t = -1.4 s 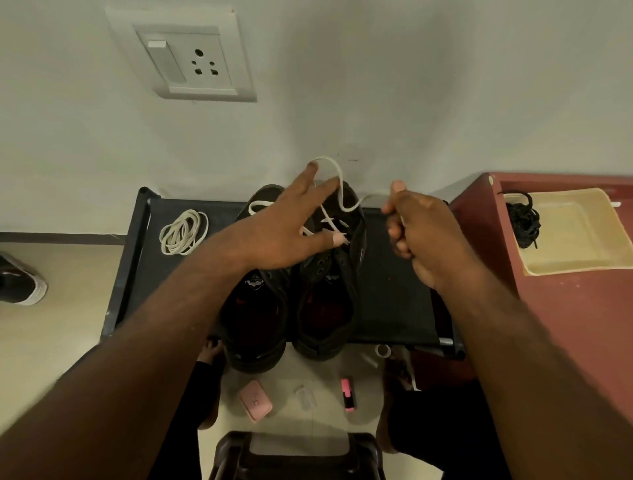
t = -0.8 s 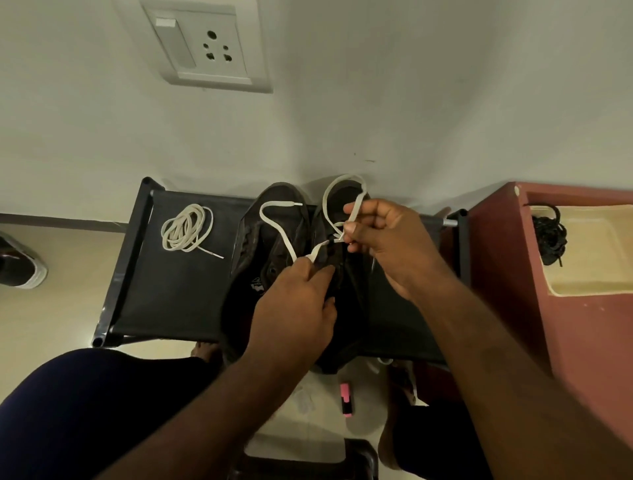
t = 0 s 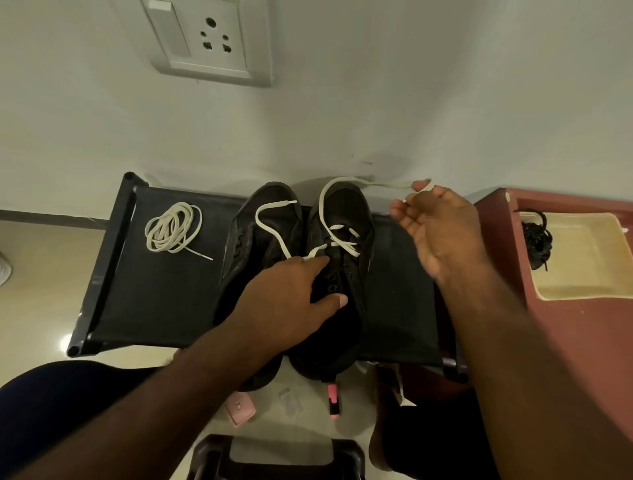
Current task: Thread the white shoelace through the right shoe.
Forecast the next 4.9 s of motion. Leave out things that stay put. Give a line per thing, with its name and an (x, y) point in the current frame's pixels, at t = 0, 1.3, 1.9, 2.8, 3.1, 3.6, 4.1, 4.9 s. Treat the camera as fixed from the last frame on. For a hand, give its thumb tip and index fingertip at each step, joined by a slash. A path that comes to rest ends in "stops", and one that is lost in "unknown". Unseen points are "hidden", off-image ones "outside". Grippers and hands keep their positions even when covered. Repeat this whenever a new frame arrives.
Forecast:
white shoelace: (331, 233) (328, 216) (329, 222) (329, 221) (332, 224) stops
left hand: (349, 285)/(336, 244) (341, 291)/(334, 257) (330, 279)/(336, 240) (327, 280)/(332, 239) (327, 281)/(332, 239) (325, 284)/(331, 247) (318, 260)/(321, 265) (323, 255)/(327, 259)
right hand: (407, 199)/(409, 187) (342, 224)/(344, 208) (343, 229)/(343, 218) (329, 240)/(333, 231) (329, 241)/(337, 233) (329, 243)/(339, 229) (328, 243)/(335, 233) (332, 244)/(343, 235)

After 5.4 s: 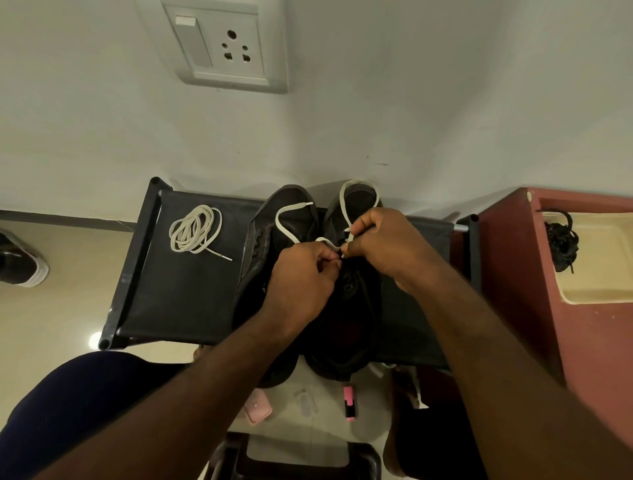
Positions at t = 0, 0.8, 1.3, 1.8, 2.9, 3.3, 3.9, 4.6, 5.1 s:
white shoelace: (348, 226) (348, 224) (345, 220) (344, 221) (352, 226) (351, 226) (359, 250) (361, 297) (370, 283)
left hand: (336, 258)/(343, 260) (338, 255)/(343, 258) (335, 254)/(342, 255) (334, 257)/(341, 252) (343, 264)/(340, 273) (333, 258)/(325, 260) (385, 203)/(403, 227) (371, 216)/(397, 249) (363, 190)/(401, 237)
right hand: (344, 250)/(350, 236) (354, 249)/(347, 256) (349, 245)/(341, 250) (346, 246)/(336, 245) (363, 251)/(341, 253) (362, 254)/(341, 255) (364, 259)/(351, 242) (346, 293)/(376, 249) (343, 292)/(366, 251)

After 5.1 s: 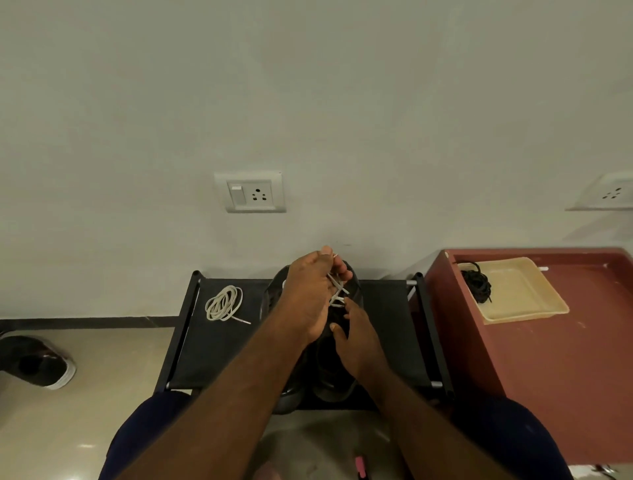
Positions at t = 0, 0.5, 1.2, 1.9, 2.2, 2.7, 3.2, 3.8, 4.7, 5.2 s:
white shoelace: (336, 290) (295, 281) (342, 301) (337, 295) (340, 297) (340, 299) (339, 293) stops
left hand: (327, 249)/(345, 264) (400, 265)/(398, 271) (313, 291)/(314, 286) (293, 262)/(295, 252) (330, 291)/(332, 285) (344, 302)/(333, 315) (349, 311)/(344, 303) (356, 310)/(351, 304) (354, 308)/(350, 304) (348, 304)/(350, 306)
right hand: (332, 325)/(344, 296) (373, 289)/(359, 297) (390, 318)/(377, 320) (402, 253)/(395, 269) (363, 278)/(359, 294) (376, 283)/(364, 287) (368, 293)/(360, 280) (362, 298)/(362, 295) (356, 303)/(357, 295) (355, 306)/(353, 300)

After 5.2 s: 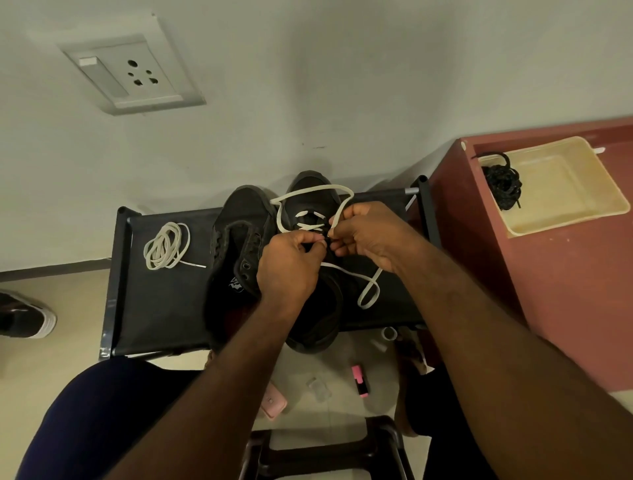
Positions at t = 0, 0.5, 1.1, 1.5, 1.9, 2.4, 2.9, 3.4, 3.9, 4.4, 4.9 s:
white shoelace: (312, 222) (312, 222) (311, 217) (307, 236) (306, 233) (315, 246) (316, 236) (317, 236) (315, 239) (310, 239) (309, 237)
left hand: (321, 237)/(324, 238) (323, 241)/(325, 240) (315, 238)/(306, 239) (283, 159)/(286, 168) (292, 246)/(295, 264) (338, 179)/(350, 218) (272, 271)/(288, 266) (281, 263)/(287, 244) (293, 237)/(298, 233) (286, 239)/(295, 236) (287, 242)/(295, 234)
right hand: (332, 237)/(330, 229) (327, 240)/(327, 237) (321, 228)/(320, 233) (323, 225)/(317, 231) (329, 230)/(321, 230) (315, 245)/(313, 238) (367, 227)/(351, 230) (406, 192)/(386, 210) (336, 231)/(350, 255) (320, 233)/(330, 242) (327, 241)/(326, 240)

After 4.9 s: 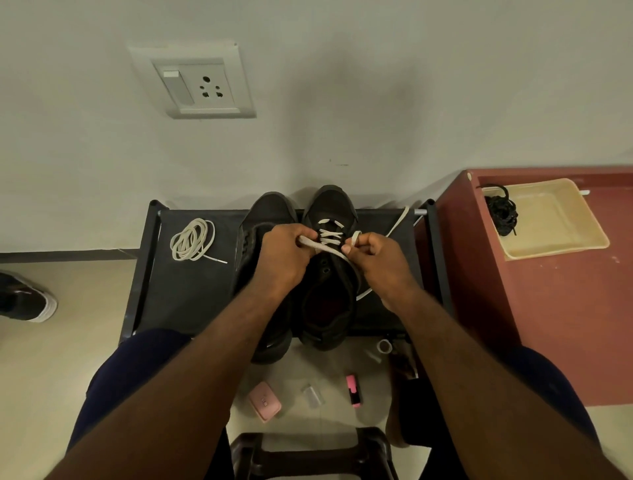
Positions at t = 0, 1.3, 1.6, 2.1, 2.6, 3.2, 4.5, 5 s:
white shoelace: (330, 242) (329, 244) (328, 245) (321, 237) (317, 236) (321, 240) (326, 238) (323, 235)
left hand: (310, 245)/(318, 238) (312, 241)/(318, 239) (293, 223)/(298, 226) (283, 233)/(298, 261) (292, 215)/(301, 222) (330, 281)/(315, 261) (276, 210)/(298, 218) (307, 240)/(301, 219)
right hand: (345, 247)/(344, 247) (347, 244)/(352, 247) (337, 274)/(341, 260) (351, 248)/(342, 255) (340, 237)/(344, 239) (334, 283)/(336, 254) (359, 213)/(356, 226) (329, 272)/(336, 256)

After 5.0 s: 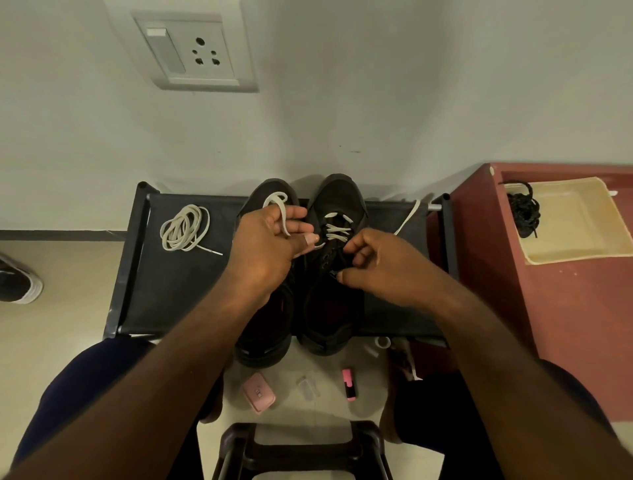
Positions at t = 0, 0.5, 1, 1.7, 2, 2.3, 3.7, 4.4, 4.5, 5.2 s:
white shoelace: (331, 233) (328, 236) (328, 234) (330, 233) (327, 234) (327, 233) (335, 241) (335, 240) (337, 241) (370, 294)
left hand: (313, 238)/(306, 213) (310, 244)/(312, 230) (316, 233)/(315, 224) (314, 233)/(311, 229) (339, 248)/(338, 244) (334, 242)/(333, 238) (327, 262)/(330, 256) (331, 259)/(334, 255) (332, 258)/(338, 255) (330, 201)/(338, 220)
right hand: (336, 274)/(344, 256) (350, 261)/(347, 256) (334, 272)/(343, 257) (347, 265)/(347, 257) (355, 264)/(349, 260) (337, 267)/(340, 242) (344, 257)/(345, 255) (349, 255)/(344, 247) (347, 269)/(348, 242) (349, 278)/(363, 245)

